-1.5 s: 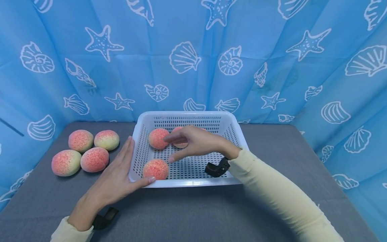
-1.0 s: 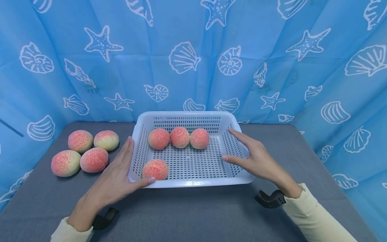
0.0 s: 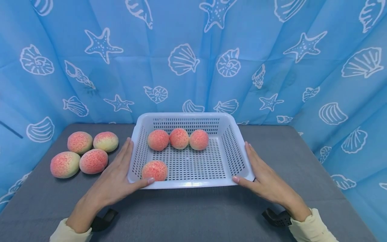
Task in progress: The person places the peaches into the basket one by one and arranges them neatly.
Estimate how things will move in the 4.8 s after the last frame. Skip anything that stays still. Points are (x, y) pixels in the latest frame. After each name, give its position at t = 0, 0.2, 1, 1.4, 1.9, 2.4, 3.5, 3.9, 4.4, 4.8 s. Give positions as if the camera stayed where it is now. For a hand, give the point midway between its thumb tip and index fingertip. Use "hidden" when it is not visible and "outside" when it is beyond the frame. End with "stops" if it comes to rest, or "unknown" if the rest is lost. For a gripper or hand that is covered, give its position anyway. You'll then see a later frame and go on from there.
pink and yellow peach: (65, 165) (65, 165) (65, 165) (65, 165) (64, 165) (58, 155) (153, 158) (179, 165) (181, 166) (180, 169)

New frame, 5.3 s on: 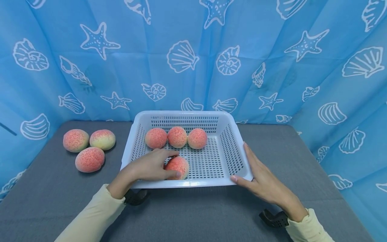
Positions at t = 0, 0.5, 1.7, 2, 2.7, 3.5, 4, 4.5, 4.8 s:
pink and yellow peach: (90, 160) (90, 160) (90, 160) (90, 160) (90, 160) (90, 160) (84, 157) (87, 145) (99, 144)
left hand: (185, 166) (185, 167) (169, 159) (141, 144) (85, 148) (92, 157) (85, 154) (90, 143) (102, 142)

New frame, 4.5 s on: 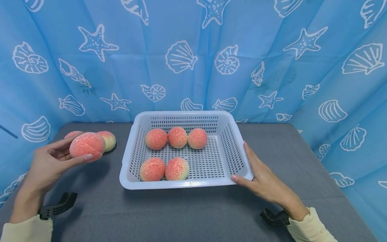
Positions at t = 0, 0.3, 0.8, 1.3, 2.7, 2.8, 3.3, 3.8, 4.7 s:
pink and yellow peach: (87, 147) (99, 145) (121, 147) (146, 150) (202, 166) (203, 166) (204, 167) (201, 168) (200, 168)
left hand: (90, 145) (102, 143) (126, 144) (152, 146) (214, 168) (214, 167) (213, 166) (209, 166) (182, 152)

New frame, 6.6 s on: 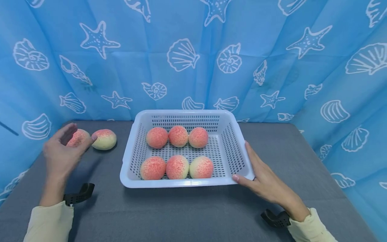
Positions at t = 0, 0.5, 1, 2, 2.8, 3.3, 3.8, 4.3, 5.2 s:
pink and yellow peach: (77, 140) (77, 140) (77, 140) (78, 140) (72, 125) (93, 118) (126, 124) (148, 135) (158, 141)
left hand: (86, 129) (66, 133) (72, 140) (76, 139) (70, 123) (92, 117) (124, 124) (147, 133) (160, 140)

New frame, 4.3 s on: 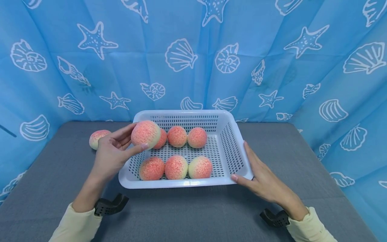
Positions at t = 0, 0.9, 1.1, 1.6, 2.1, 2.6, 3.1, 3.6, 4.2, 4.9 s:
pink and yellow peach: (146, 135) (156, 142) (158, 143) (162, 146) (163, 147) stops
left hand: (146, 133) (159, 140) (162, 140) (166, 143) (167, 143) (167, 143) (164, 146) (164, 143) (118, 122) (92, 132)

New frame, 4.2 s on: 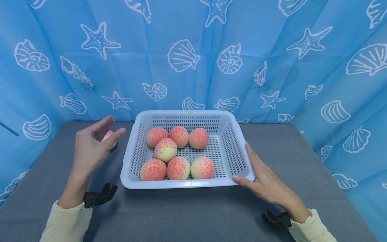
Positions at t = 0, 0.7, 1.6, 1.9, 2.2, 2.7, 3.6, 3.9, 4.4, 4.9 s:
mostly yellow peach with pink blush: (105, 140) (105, 140) (104, 140) (104, 140) (104, 139) (106, 126) (168, 140) (183, 143) (191, 145) (191, 146)
left hand: (121, 123) (94, 132) (105, 138) (104, 138) (103, 137) (104, 124) (166, 138) (184, 141) (195, 141) (196, 143)

